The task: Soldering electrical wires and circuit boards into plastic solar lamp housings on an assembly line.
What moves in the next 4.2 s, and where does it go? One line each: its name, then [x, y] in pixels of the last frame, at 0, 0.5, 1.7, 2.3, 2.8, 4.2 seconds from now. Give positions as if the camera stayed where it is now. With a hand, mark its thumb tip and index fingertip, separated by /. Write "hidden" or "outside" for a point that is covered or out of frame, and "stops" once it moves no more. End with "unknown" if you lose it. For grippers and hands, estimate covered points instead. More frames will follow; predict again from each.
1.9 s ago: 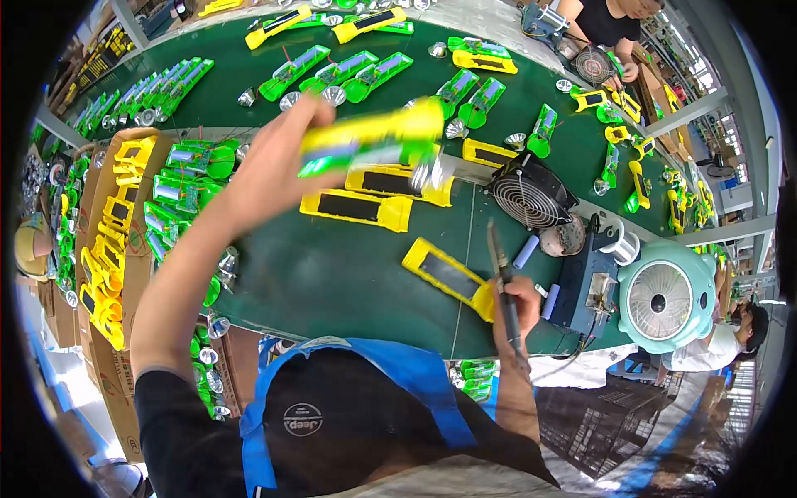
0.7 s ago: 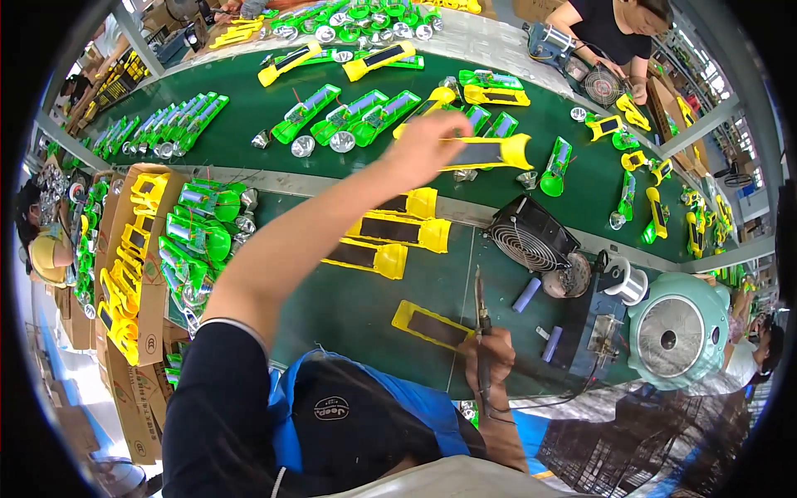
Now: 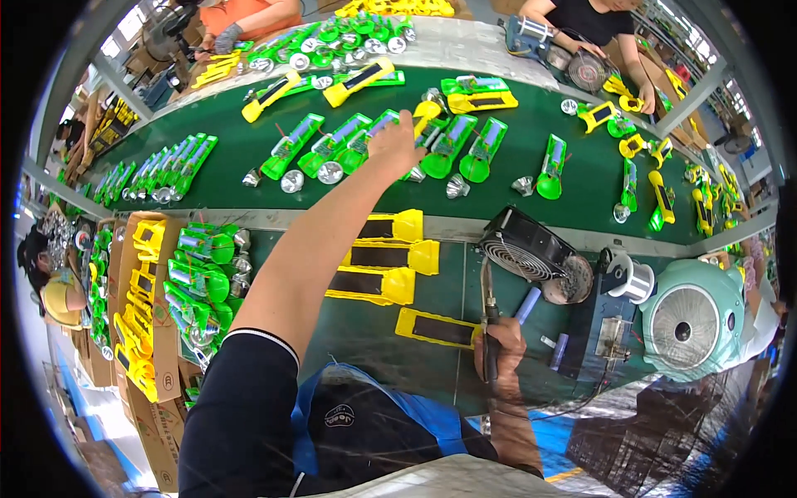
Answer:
soldering iron: [491, 324] [483, 330] [449, 361] [449, 375] [484, 364] [489, 368]
yellow solar lamp cover with wires: [422, 120] [393, 276] [380, 358] [382, 374] [381, 371] [381, 367]
green lamp body with circuit board: [426, 139] [396, 287] [388, 391] stops
left hand: [421, 155]/[405, 124] [359, 291]/[368, 248] [393, 361]/[388, 354] [392, 368]/[392, 365] [389, 371]/[392, 366] [394, 366]/[394, 361]
right hand: [469, 335]/[487, 327] [470, 328]/[486, 323] [433, 373]/[452, 353] [441, 391]/[461, 368] [482, 358]/[482, 352] [491, 363]/[491, 352]

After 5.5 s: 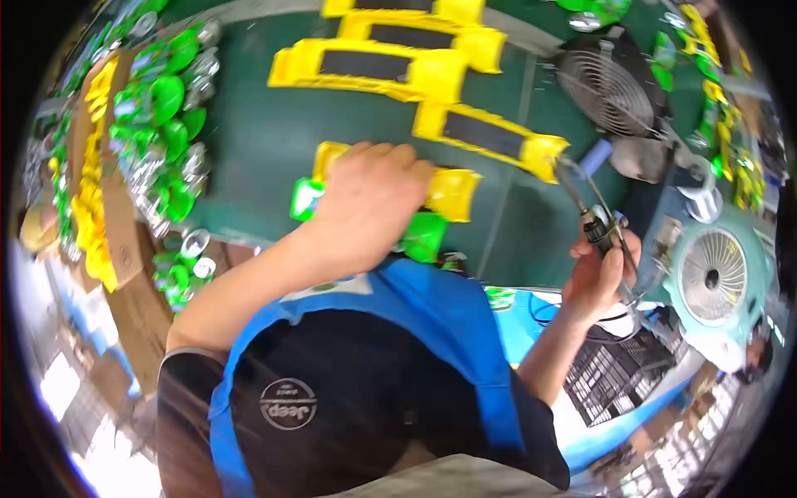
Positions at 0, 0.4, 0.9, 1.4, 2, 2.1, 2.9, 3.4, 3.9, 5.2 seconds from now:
soldering iron: [600, 234] [634, 241] [560, 223] [525, 202] [525, 218] [522, 217] [652, 245] [520, 209] [578, 245] [489, 223]
right hand: [608, 247]/[606, 231] [637, 230]/[653, 231] [572, 215]/[559, 204] [523, 188]/[520, 184] [533, 209]/[531, 203] [524, 206]/[524, 201] [652, 241]/[656, 237] [514, 202]/[516, 195] [588, 247]/[588, 235] [459, 228]/[492, 206]

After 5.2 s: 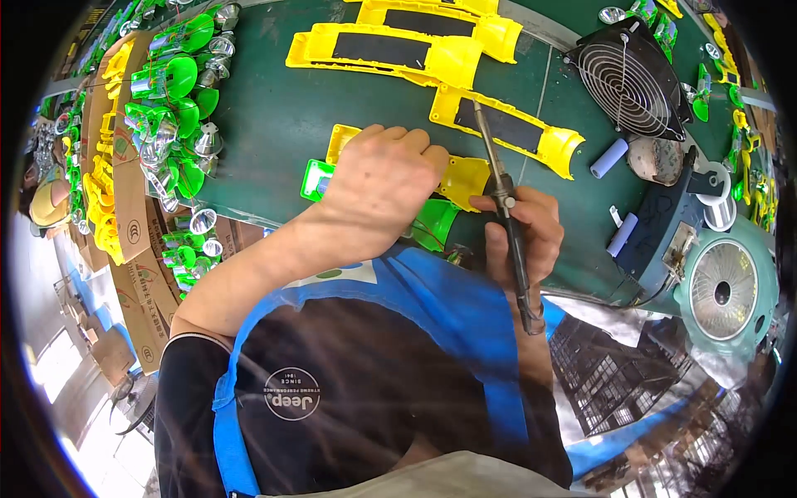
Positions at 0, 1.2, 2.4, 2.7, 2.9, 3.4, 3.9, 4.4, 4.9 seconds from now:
soldering iron: [508, 218] [557, 220] [562, 178] [552, 176] [564, 181] [577, 191] [574, 188] [548, 188] [530, 200]
yellow solar lamp cover with wires: [421, 168] [416, 164] outside outside stops
green lamp body with circuit board: [411, 218] [411, 218] outside outside stops
yellow solar lamp cover: [502, 127] [502, 127] [509, 141] [490, 153] stops
pair of green lamp bodies with reflectors: hidden hidden outside outside outside hidden [183, 311] hidden hidden
left hand: [425, 178]/[423, 174] [382, 151]/[387, 127] outside outside outside unknown
right hand: [477, 221]/[513, 201] [537, 240]/[572, 215] [536, 168]/[573, 165] [525, 175]/[561, 166] [537, 185]/[564, 172] [562, 174]/[585, 160] [563, 172]/[587, 157] [530, 193]/[557, 171] [507, 209]/[534, 182]

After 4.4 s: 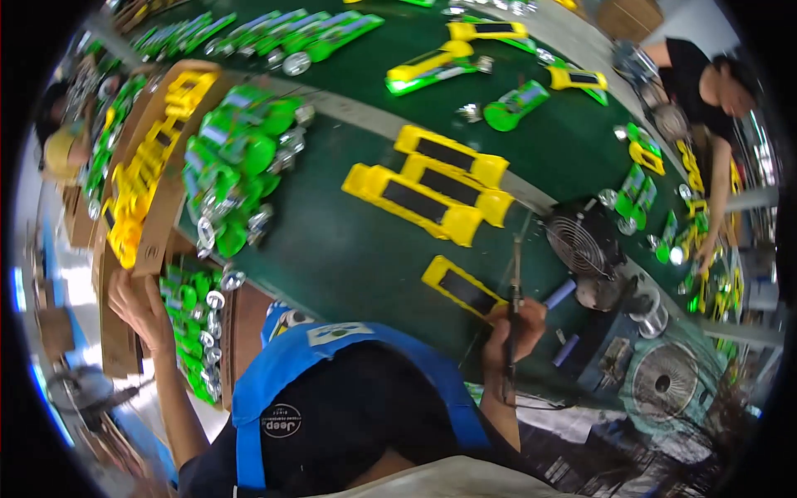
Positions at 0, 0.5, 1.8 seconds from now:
soldering iron: [513, 317] [499, 324] [494, 351]
green lamp body with circuit board: [516, 105] [516, 108] [420, 294]
left hand: [149, 276]/[132, 267] [528, 115]/[547, 96] [422, 295]/[426, 288]
right hand: [500, 319]/[522, 306] [482, 329]/[504, 313] [502, 354]/[502, 346]

